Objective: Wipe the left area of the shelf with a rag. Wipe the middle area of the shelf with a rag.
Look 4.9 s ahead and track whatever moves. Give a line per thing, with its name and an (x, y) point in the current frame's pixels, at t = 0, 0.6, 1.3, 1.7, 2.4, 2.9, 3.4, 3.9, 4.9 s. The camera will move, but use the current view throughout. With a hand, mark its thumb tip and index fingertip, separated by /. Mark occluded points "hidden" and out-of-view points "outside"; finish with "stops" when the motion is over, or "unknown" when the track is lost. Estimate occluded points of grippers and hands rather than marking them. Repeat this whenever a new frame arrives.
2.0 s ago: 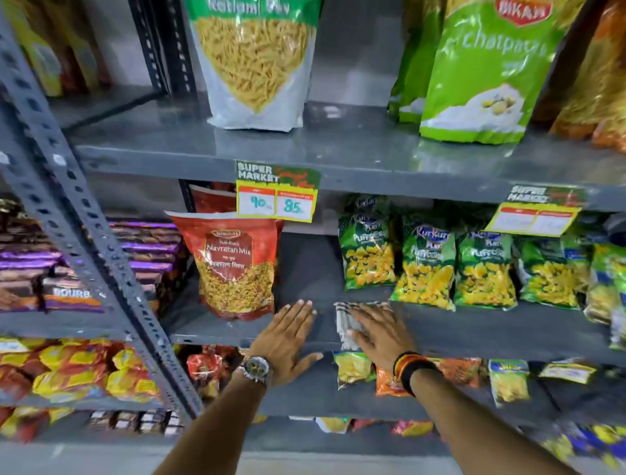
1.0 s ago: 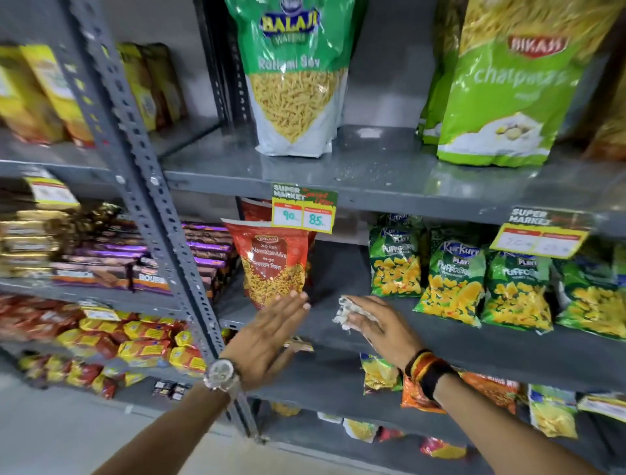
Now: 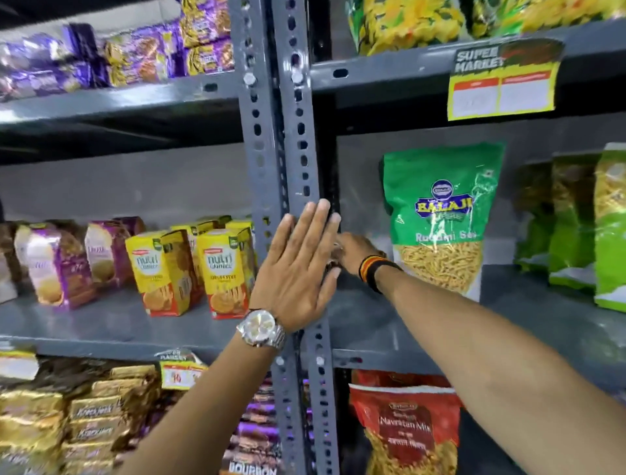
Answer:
grey-white striped rag: (335, 253) (336, 274) (336, 303) (376, 300) (444, 304) (472, 343) (527, 345) (594, 349) (460, 266)
left hand: (334, 262)/(328, 211) (334, 263)/(326, 213) (335, 263)/(328, 214) (336, 262)/(329, 213) (342, 275)/(328, 226) (417, 356)/(401, 295) (455, 365)/(401, 308) (451, 362)/(415, 310) (494, 361)/(470, 319)
right hand: (328, 250)/(323, 248) (319, 279)/(318, 282) (329, 308)/(320, 301) (374, 302)/(358, 288) (445, 308)/(426, 289) (474, 343)/(451, 328) (534, 348)/(507, 330) (603, 351)/(566, 332) (463, 269)/(456, 262)

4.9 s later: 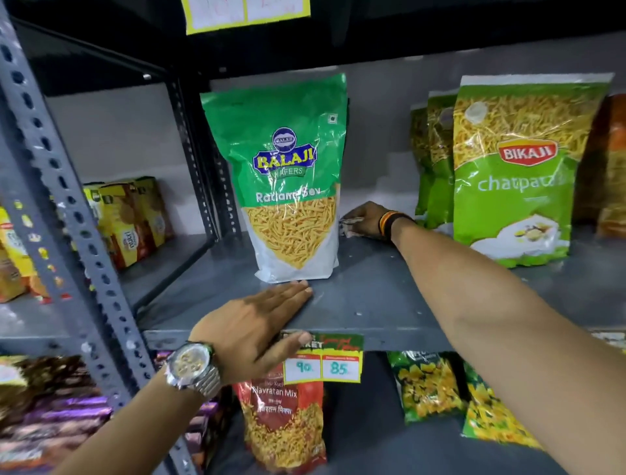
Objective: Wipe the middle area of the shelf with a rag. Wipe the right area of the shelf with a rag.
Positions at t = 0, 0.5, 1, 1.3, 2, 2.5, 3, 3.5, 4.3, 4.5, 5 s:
grey-white striped rag: (349, 227) (388, 242) (397, 287) (369, 277) (472, 256) (477, 281) (527, 297) (603, 319) outside outside (598, 206)
left hand: (306, 332)/(309, 286) (306, 333)/(309, 287) (308, 335)/(309, 284) (308, 337)/(303, 287) (325, 341)/(318, 285) (430, 339)/(392, 283) (431, 338)/(393, 281) (535, 355)/(462, 281) outside/(556, 279) outside/(570, 277) outside/(568, 275)
right hand: (349, 231)/(347, 223) (383, 245)/(375, 229) (393, 290)/(375, 271) (364, 283)/(354, 267) (466, 259)/(450, 237) (481, 283)/(461, 268) (536, 303)/(508, 287) (608, 318)/(568, 298) outside outside (606, 209)/(600, 209)

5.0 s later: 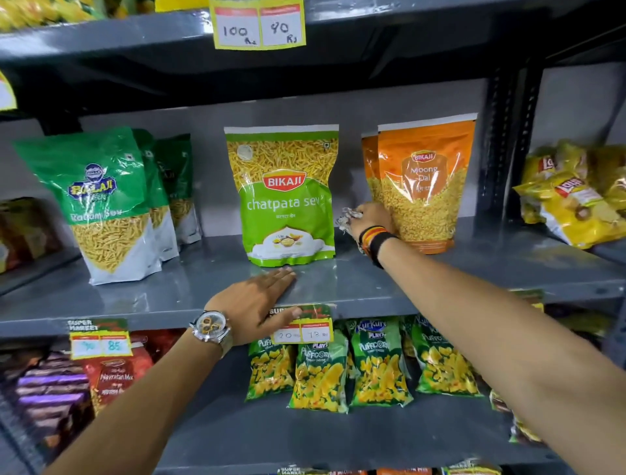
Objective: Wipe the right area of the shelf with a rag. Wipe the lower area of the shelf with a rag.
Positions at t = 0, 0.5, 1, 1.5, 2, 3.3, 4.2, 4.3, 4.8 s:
grey-white striped rag: (347, 219) (343, 233) (351, 255) (366, 257) (436, 248) (490, 210) (497, 242) (528, 232) (491, 238)
left hand: (299, 307)/(294, 271) (299, 307)/(295, 269) (298, 307)/(293, 270) (298, 309)/(292, 272) (305, 310)/(299, 273) (459, 294)/(426, 255) (450, 294)/(415, 259) (430, 294)/(398, 256) (377, 302)/(352, 265)
right hand: (350, 221)/(350, 222) (344, 240)/(337, 234) (350, 252)/(346, 246) (360, 259)/(352, 248) (433, 246)/(422, 233) (487, 209)/(483, 203) (497, 244)/(481, 231) (527, 235)/(518, 222) (488, 238)/(479, 229)

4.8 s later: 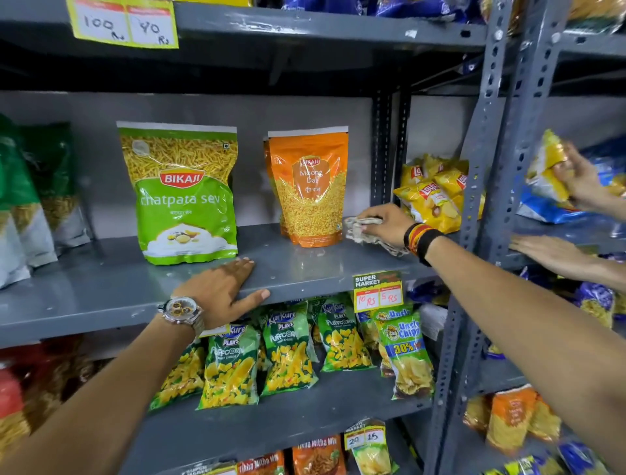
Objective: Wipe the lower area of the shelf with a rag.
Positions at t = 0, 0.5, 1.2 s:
grey-white striped rag: (365, 231) (322, 291) (322, 408)
left hand: (266, 290)/(251, 260) (262, 298)/(249, 271) (271, 463)/(248, 439)
right hand: (363, 231)/(357, 224) (323, 291)/(310, 276) (304, 433)/(299, 401)

